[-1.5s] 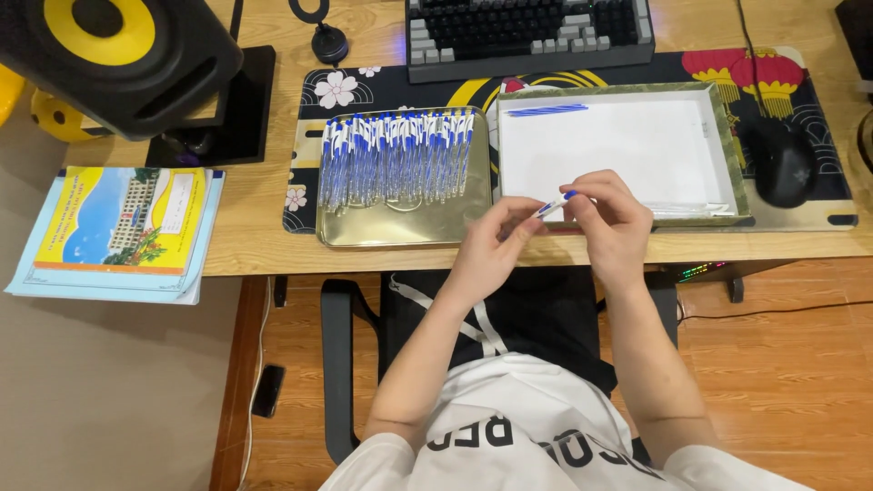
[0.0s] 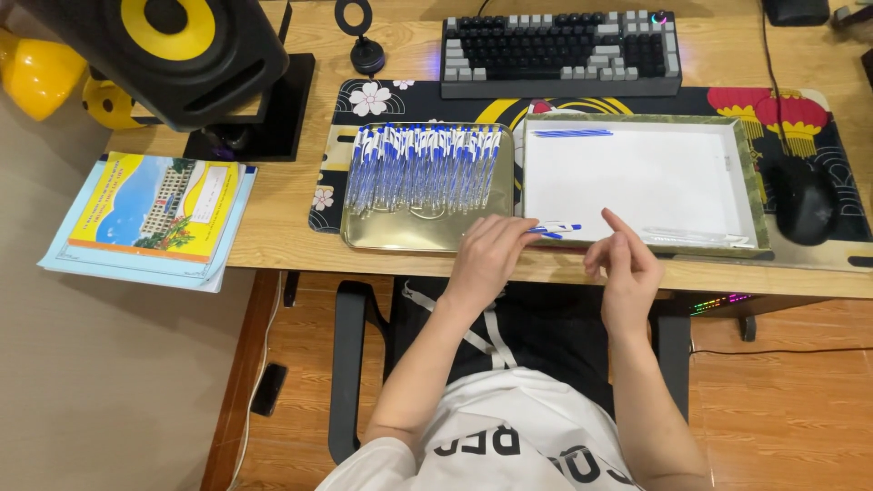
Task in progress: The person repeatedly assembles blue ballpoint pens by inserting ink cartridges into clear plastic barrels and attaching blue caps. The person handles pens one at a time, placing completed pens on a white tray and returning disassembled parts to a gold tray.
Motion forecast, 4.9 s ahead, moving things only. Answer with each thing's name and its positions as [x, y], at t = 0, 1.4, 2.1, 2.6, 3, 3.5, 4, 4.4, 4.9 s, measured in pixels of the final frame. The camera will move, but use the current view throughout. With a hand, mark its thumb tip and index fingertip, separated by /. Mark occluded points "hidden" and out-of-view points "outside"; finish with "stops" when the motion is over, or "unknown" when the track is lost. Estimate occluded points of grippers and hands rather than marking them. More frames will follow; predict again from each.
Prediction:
blue and white ballpoint pen: [540, 229] [539, 227] [548, 228] [549, 233] [549, 232] [542, 226] [516, 208] [478, 199] [497, 153]
left hand: [537, 236]/[540, 224] [543, 234]/[542, 205] [541, 232]/[544, 220] [544, 235]/[544, 224] [542, 236]/[543, 227] [540, 231]/[544, 216] [510, 217]/[520, 211] [475, 193]/[471, 181] [499, 163]/[491, 134]
right hand: [619, 235]/[607, 211] [577, 243]/[582, 222] [593, 242]/[585, 228] [590, 234]/[588, 227] [587, 237]/[586, 229] [582, 249]/[577, 220] [597, 243]/[582, 226] [610, 238]/[596, 223] [666, 198]/[647, 190]

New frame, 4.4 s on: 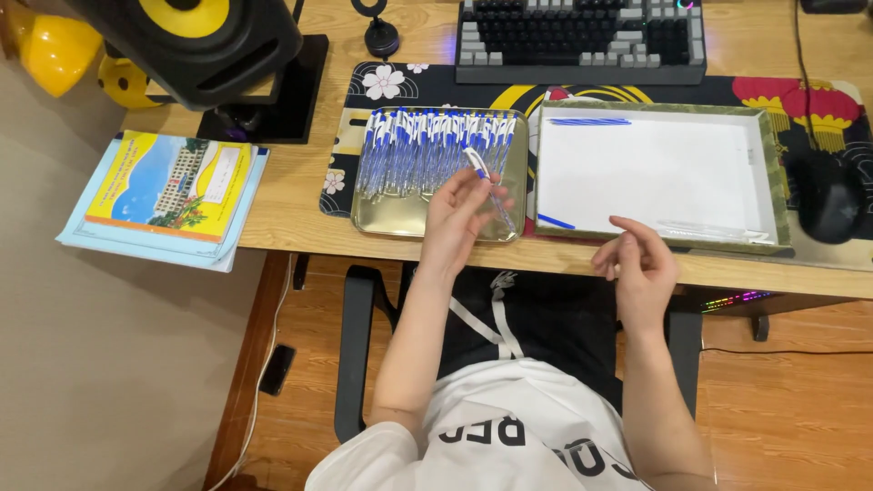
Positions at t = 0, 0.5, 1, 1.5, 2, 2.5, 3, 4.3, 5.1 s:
blue and white ballpoint pen: [491, 190] [512, 143] [520, 153] stops
clear pen barrel with white clip: hidden hidden hidden hidden hidden hidden [721, 199] [648, 176] [536, 177]
left hand: [488, 183]/[485, 170] [514, 153]/[506, 122] [552, 185]/[555, 166] [562, 210]/[564, 201] [571, 239]/[557, 219] [575, 239]/[561, 229] [588, 242]/[567, 226] [614, 220]/[615, 205] [511, 216]/[515, 199]
right hand: [627, 233]/[613, 218] [688, 193]/[668, 185] [602, 236]/[600, 223] [585, 227]/[583, 219] [664, 183]/[659, 183] [718, 235]/[720, 237] [726, 205]/[715, 201] [637, 199]/[640, 185] [753, 149]/[760, 162]

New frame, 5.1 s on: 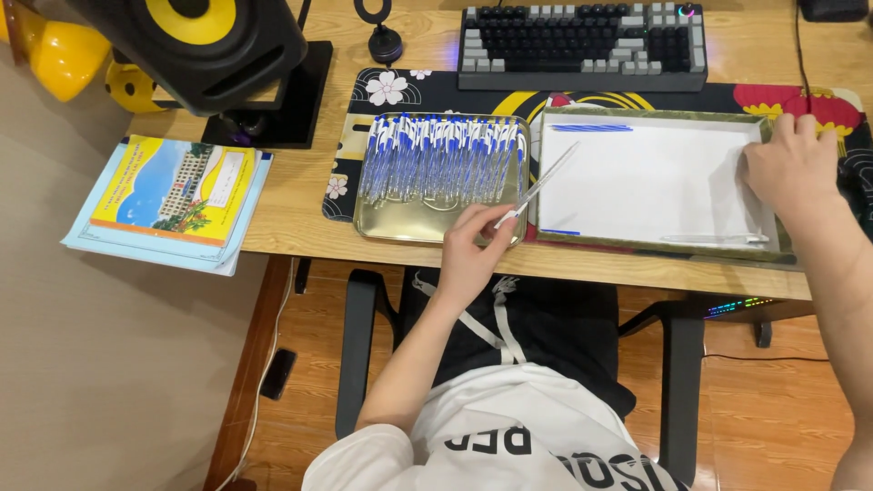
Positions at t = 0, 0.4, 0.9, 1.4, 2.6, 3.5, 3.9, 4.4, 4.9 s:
clear pen barrel with white clip: [537, 185] [509, 208] [495, 233] [517, 231] [542, 233] [534, 227] [532, 228] [532, 230] [523, 229]
blue ink cartridge: hidden hidden hidden hidden hidden hidden hidden [584, 144] [588, 188]
small metal pen spring: hidden hidden [712, 161] [679, 164] [570, 220] hidden hidden hidden hidden
left hand: [512, 224]/[516, 208] [495, 222]/[494, 204] [502, 220]/[505, 210] [536, 231]/[541, 217] [566, 231]/[570, 217] [555, 230]/[559, 217] [553, 230]/[557, 217] [550, 231]/[556, 220] [542, 227]/[547, 211]
right hand: [755, 157]/[762, 170] [743, 154]/[755, 149] [711, 169]/[703, 153] [686, 174]/[678, 159] [578, 219]/[571, 215] [605, 137]/[612, 140] [609, 131]/[611, 130] [603, 147]/[605, 138] [609, 202]/[593, 208]

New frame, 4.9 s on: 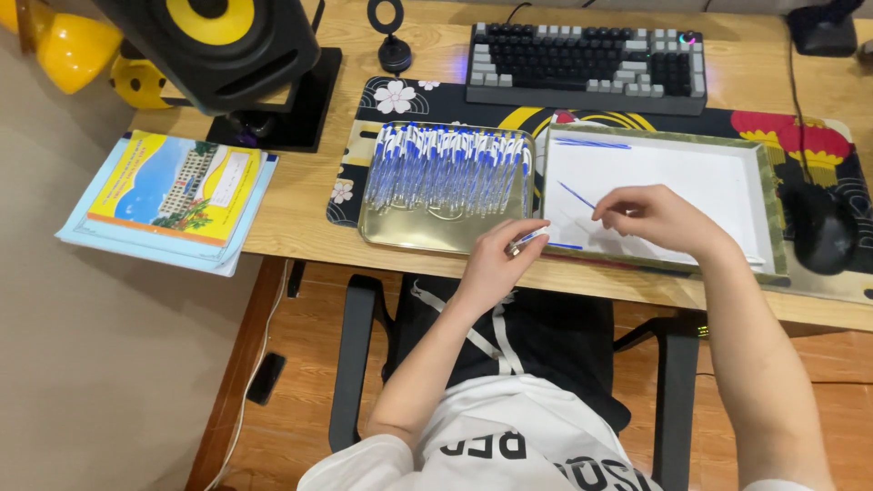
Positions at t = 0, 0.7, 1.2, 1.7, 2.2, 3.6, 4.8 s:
clear pen barrel with white clip: [527, 240] [546, 247] [537, 238] [533, 233] [540, 244] [526, 236] [540, 235]
blue pen cap with plunger: [565, 245] [565, 245] [565, 245] [565, 245] [565, 245] [604, 197] [590, 213]
blue ink cartridge: [589, 203] [632, 220] [645, 201] [588, 212] hidden hidden hidden
left hand: [545, 240]/[550, 224] [564, 250]/[575, 228] [552, 245]/[560, 226] [546, 239]/[553, 213] [555, 252]/[564, 228] [541, 238]/[548, 220] [547, 235]/[561, 222]
right hand: [609, 218]/[594, 223] [631, 215]/[628, 205] [656, 199]/[674, 180] [613, 210]/[608, 189] [573, 248]/[573, 242] [590, 207]/[593, 192] [565, 221]/[570, 212]

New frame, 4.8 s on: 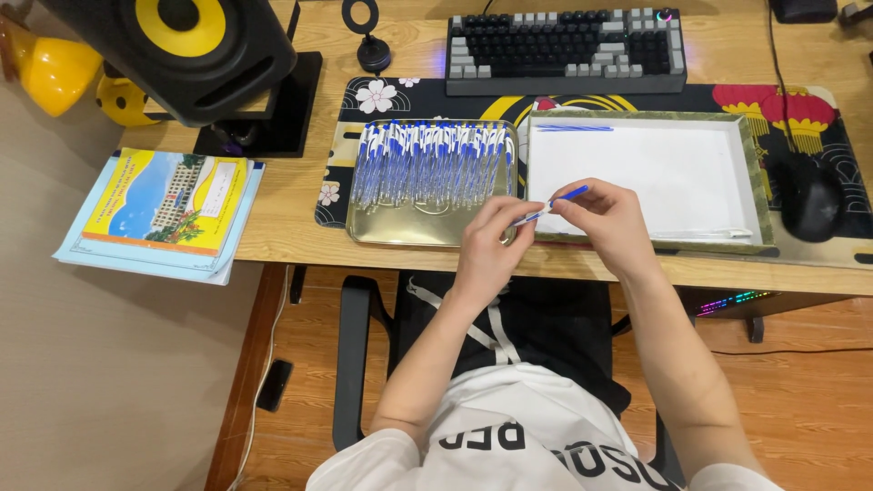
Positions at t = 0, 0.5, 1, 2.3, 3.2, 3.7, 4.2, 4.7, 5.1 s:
clear pen barrel with white clip: [524, 221] [522, 223] [526, 219] [523, 207] [528, 210] [531, 214] [534, 213] [522, 206] [410, 150]
blue pen cap with plunger: [570, 195] [562, 199] [555, 207] [556, 203] [565, 207] [570, 210] [573, 210] [559, 199] hidden
left hand: [531, 221]/[542, 206] [531, 221]/[542, 207] [535, 222]/[543, 199] [533, 214]/[517, 204] [548, 214]/[534, 187] [547, 217]/[532, 208] [550, 218]/[535, 192] [534, 209]/[521, 202] [415, 152]/[407, 139]
right hand: [548, 205]/[552, 196] [572, 195]/[569, 190] [558, 205]/[554, 203] [547, 259]/[534, 254] [562, 252]/[571, 203] [573, 253]/[565, 225] [571, 254]/[575, 211] [566, 256]/[550, 242] [627, 200]/[614, 206]

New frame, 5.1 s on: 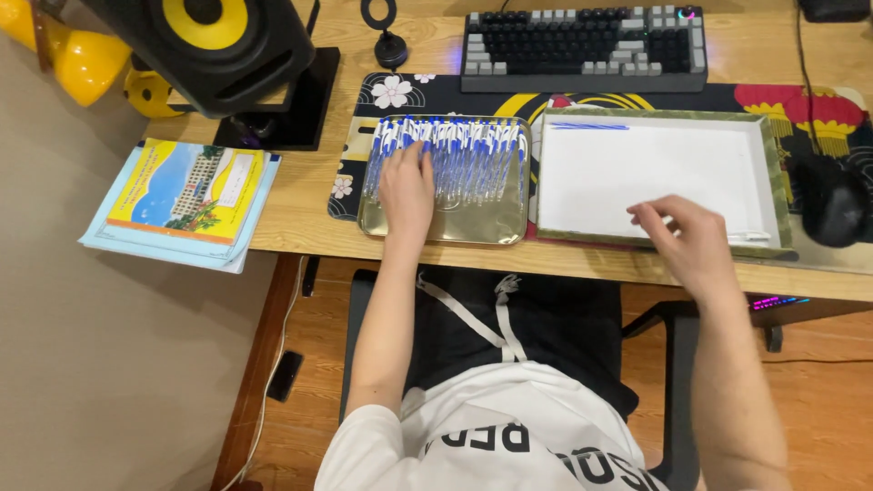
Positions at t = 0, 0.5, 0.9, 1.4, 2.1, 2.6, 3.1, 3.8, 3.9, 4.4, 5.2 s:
blue and white ballpoint pen: [522, 158] [522, 158] [522, 158] [522, 158] [522, 158] [524, 168] [524, 168] [516, 174] [540, 187] [553, 234] [516, 254]
blue ink cartridge: hidden hidden hidden hidden hidden [579, 143] [583, 149] [613, 135] [599, 152] [625, 196] [816, 146]
left hand: [428, 155]/[421, 142] [519, 199]/[522, 186] [565, 246]/[566, 233] [563, 245]/[558, 242] [580, 244]/[572, 227] [532, 199]/[529, 197] [526, 200]/[512, 199] [511, 190]/[509, 185] [538, 204]/[534, 191] [554, 225]/[557, 204] [513, 241]/[505, 229]
right hand: [642, 210]/[628, 216] [582, 242]/[585, 230] [574, 235]/[570, 229] [711, 243]/[699, 255] [600, 151]/[602, 146] [588, 146]/[587, 141] [594, 153]/[597, 150] [614, 153]/[605, 144] [588, 160]/[578, 153] [610, 196]/[579, 188] [818, 156]/[823, 190]

